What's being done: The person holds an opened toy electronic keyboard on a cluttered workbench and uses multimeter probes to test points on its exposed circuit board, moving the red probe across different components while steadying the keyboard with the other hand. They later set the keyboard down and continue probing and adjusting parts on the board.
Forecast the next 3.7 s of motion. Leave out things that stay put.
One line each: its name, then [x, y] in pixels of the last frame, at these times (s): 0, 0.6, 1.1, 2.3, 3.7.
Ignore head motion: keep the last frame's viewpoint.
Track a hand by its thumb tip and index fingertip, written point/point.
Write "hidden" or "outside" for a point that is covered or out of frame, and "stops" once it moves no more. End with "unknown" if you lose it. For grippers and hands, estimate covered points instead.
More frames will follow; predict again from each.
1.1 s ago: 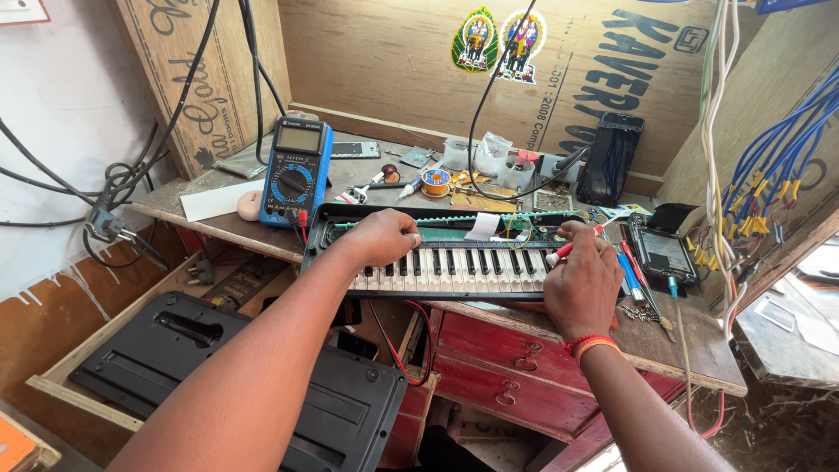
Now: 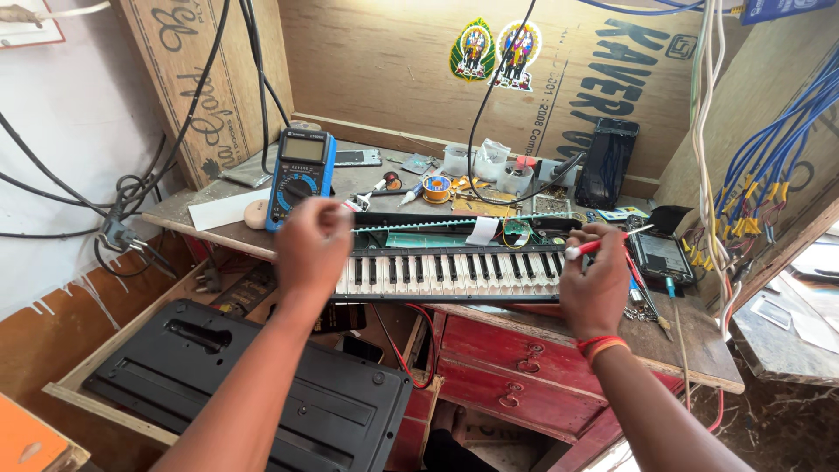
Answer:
opened toy keyboard: [448, 261] [454, 257] [447, 285] [245, 404] [241, 440]
red screwdriver with white cap: [596, 244] [616, 252] [634, 282] [470, 407] hidden
left hand: [344, 218]/[340, 214] [315, 268]/[323, 257] [273, 295]/[291, 282] [344, 383]/[354, 370] outside/[217, 454]
right hand: [574, 240]/[585, 230] [606, 263]/[610, 245] [619, 287]/[626, 270] [544, 339]/[554, 313] [466, 309]/[460, 304]

